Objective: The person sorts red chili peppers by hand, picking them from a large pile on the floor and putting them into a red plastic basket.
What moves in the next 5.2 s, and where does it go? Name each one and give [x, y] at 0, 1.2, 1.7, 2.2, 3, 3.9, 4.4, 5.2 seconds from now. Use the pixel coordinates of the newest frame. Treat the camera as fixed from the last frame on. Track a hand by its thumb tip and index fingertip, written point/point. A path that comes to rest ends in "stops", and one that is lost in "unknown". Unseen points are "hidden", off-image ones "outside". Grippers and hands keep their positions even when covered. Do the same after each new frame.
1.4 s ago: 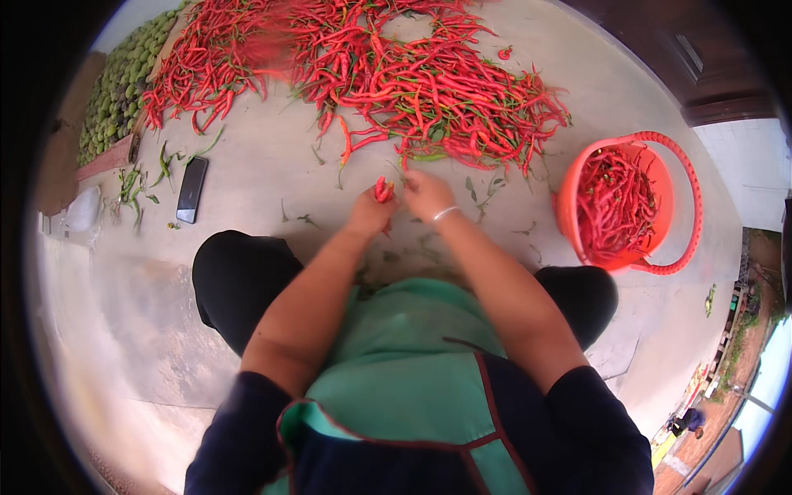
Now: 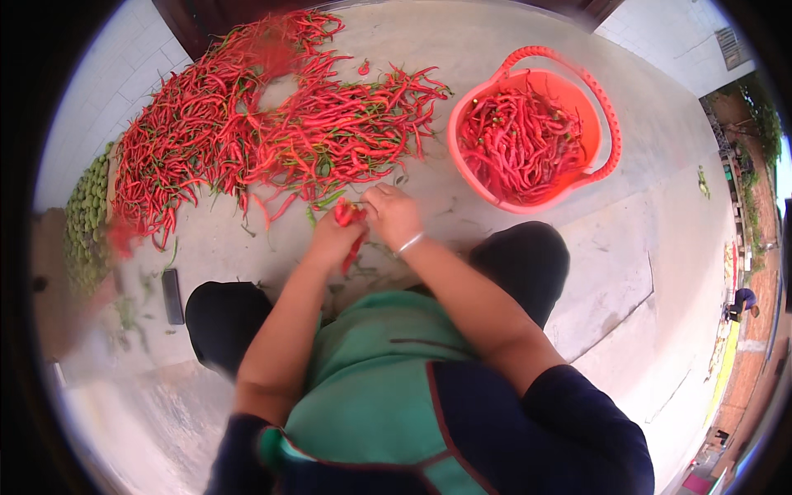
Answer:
bunch of red chili peppers: hidden [267, 209] [312, 236] [283, 194] [333, 281] [330, 265] [333, 247] [316, 226]
left hand: [364, 224]/[361, 218] [278, 218]/[261, 211] [312, 240]/[308, 231] [275, 210]/[281, 210] [353, 246]/[361, 250] [337, 248]/[336, 253] [340, 254]/[331, 253] [326, 223]/[326, 226]
right hand: [372, 202]/[373, 197] [309, 194]/[299, 181] [347, 214]/[351, 212] [366, 176]/[366, 177] [342, 226]/[343, 232] [397, 243]/[391, 239] [376, 246]/[377, 235] [305, 209]/[312, 212]

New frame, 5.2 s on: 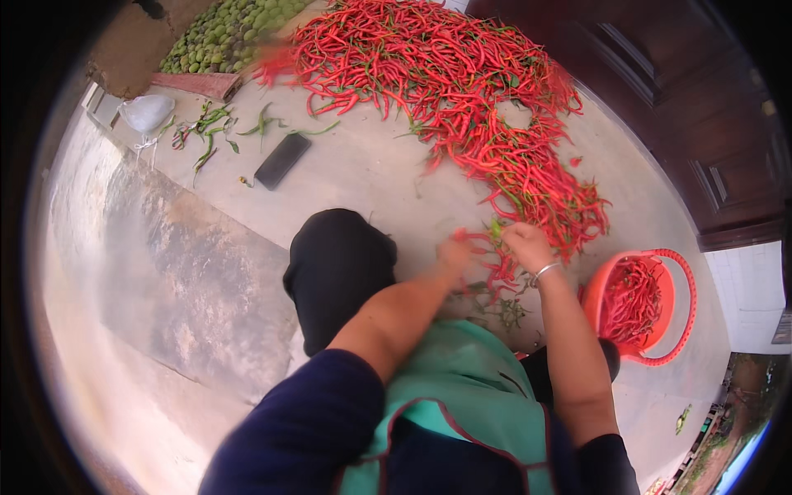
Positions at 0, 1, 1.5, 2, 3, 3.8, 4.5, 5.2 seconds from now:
bunch of red chili peppers: [462, 238] [486, 260] [484, 292] [462, 260] [464, 262] [456, 268] [488, 278] [465, 262]
left hand: [472, 243]/[469, 245] [501, 263]/[500, 264] [498, 287]/[494, 294] [476, 265]/[471, 265] [471, 273]/[469, 268] [468, 271]/[460, 276] [504, 276]/[501, 276] [478, 272]/[474, 266]
right hand: [503, 233]/[501, 237] [505, 267]/[501, 261] [506, 279]/[512, 277] [481, 302]/[479, 298] [481, 286]/[484, 283] [485, 285]/[485, 279] [509, 267]/[505, 272] [487, 256]/[491, 247]

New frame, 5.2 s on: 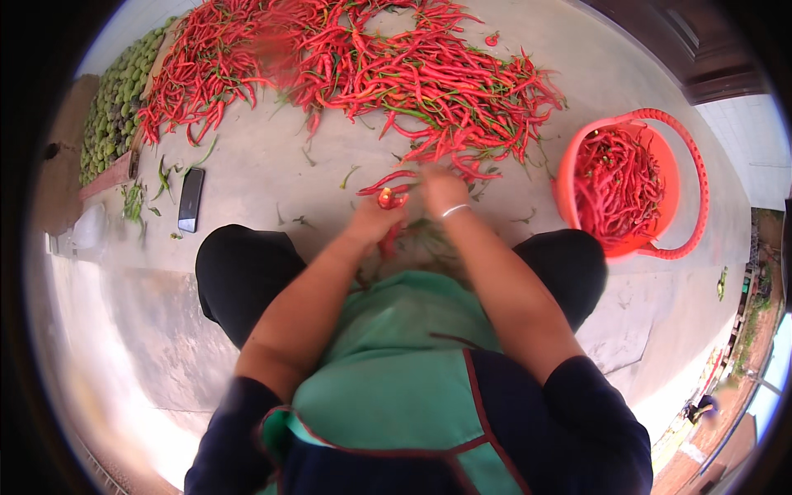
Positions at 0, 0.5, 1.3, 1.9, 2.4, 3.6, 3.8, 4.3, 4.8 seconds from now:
bunch of red chili peppers: [390, 208] [416, 217] [395, 197] [411, 224] [378, 204] [601, 174] hidden hidden hidden
left hand: [408, 214]/[404, 207] [434, 211]/[435, 204] [394, 198]/[393, 184] [427, 215]/[430, 208] [396, 204]/[392, 200] [616, 142]/[601, 151] [628, 144]/[603, 147] [397, 181]/[404, 178] [438, 187]/[442, 193]
right hand: [424, 187]/[426, 174] [439, 192]/[433, 197] [417, 201]/[420, 199] [435, 194]/[432, 195] [426, 194]/[424, 186] [473, 240]/[472, 235] [464, 236]/[464, 231] [470, 181]/[476, 172] [437, 222]/[441, 209]

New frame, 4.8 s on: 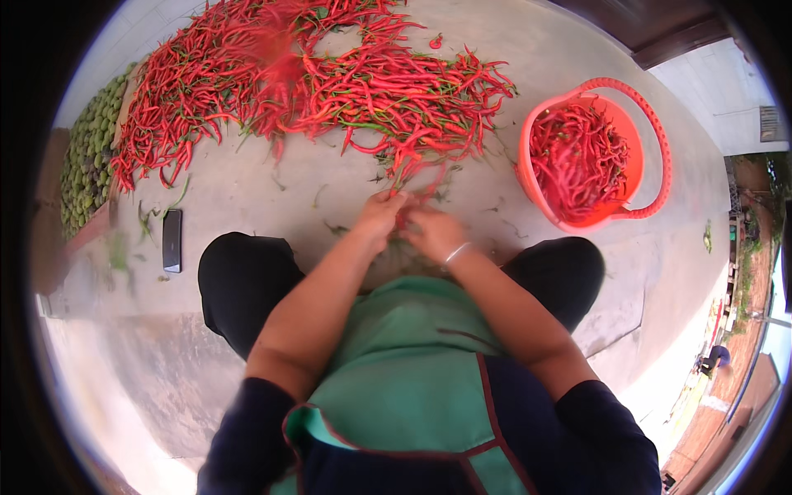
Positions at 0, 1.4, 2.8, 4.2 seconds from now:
bunch of red chili peppers: [401, 215] [406, 235] [384, 214] [398, 239]
left hand: [405, 191]/[410, 197] [408, 234]/[416, 223] [395, 222]/[385, 223] [413, 218]/[419, 217]
right hand: [409, 224]/[411, 211] [430, 231]/[427, 228] [428, 201]/[427, 196] [421, 209]/[422, 212]

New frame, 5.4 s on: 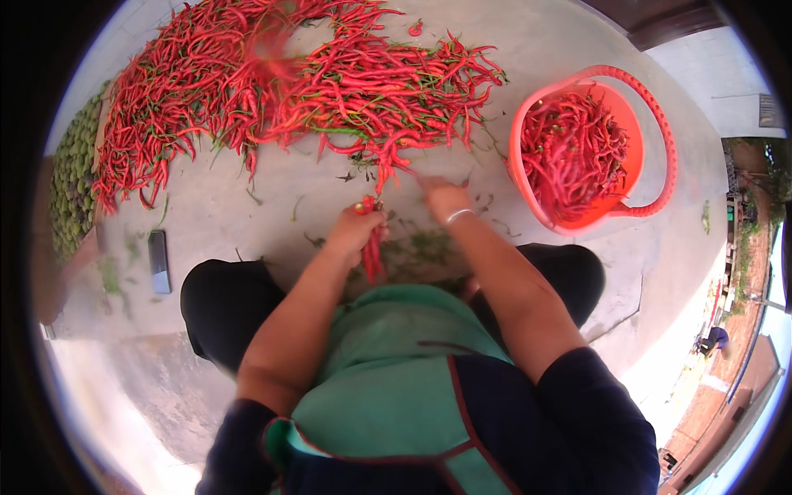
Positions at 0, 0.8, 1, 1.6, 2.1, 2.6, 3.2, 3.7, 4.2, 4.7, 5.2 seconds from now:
bunch of red chili peppers: [370, 235] [369, 237] [370, 239] [394, 228] [518, 163] hidden hidden hidden hidden hidden hidden
bunch of red chili peppers: hidden hidden hidden hidden hidden hidden hidden [409, 201] [386, 223] [355, 208] [338, 215]
left hand: [384, 212]/[384, 213] [387, 222]/[380, 219] [389, 223]/[381, 217] [401, 235]/[391, 220] [533, 134]/[527, 136] [368, 216]/[369, 212] [360, 207]/[361, 202] [401, 209]/[399, 192] [389, 204]/[400, 209] [359, 191]/[364, 195] [354, 198]/[357, 200]
right hand: [432, 198]/[430, 190] [428, 220]/[424, 212] [475, 200]/[473, 190] [411, 231]/[413, 226] [437, 224]/[436, 223] [431, 188]/[431, 170] [418, 187]/[414, 174] [406, 203]/[405, 188] [409, 204]/[404, 194] [396, 245]/[390, 238] [384, 273]/[379, 265]

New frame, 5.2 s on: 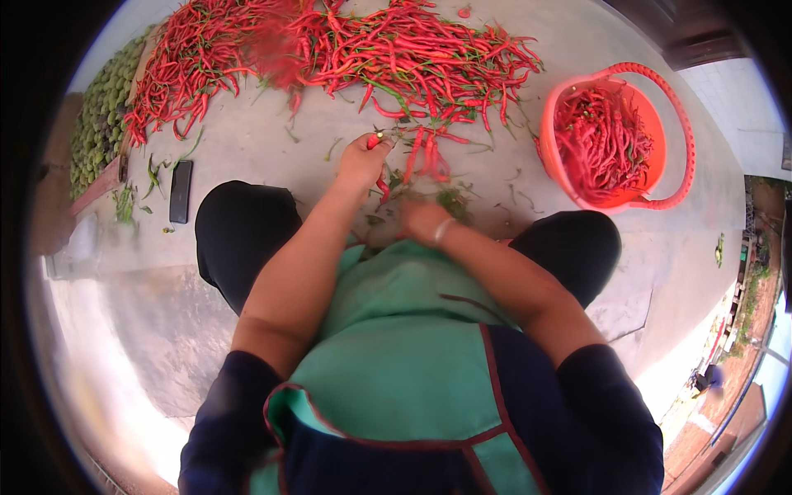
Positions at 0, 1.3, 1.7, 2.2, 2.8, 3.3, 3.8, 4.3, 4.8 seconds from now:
bunch of red chili peppers: [376, 155] [397, 173] [403, 185] [393, 179] [397, 178] [401, 184] [382, 173] [423, 167] [407, 185]
left hand: [395, 141]/[397, 144] [408, 154]/[415, 154] [421, 173]/[422, 181] [420, 167]/[417, 169] [430, 160]/[429, 162] [430, 169]/[430, 177] [397, 167]/[392, 166] [422, 169]/[428, 152] [434, 168]/[434, 179]
right hand: [407, 229]/[404, 220] [417, 183]/[414, 180] [426, 161]/[423, 165] [456, 137]/[453, 139] [435, 156]/[430, 160] [438, 156]/[435, 158] [442, 197]/[441, 186] [446, 169]/[448, 159] [451, 151]/[441, 152]

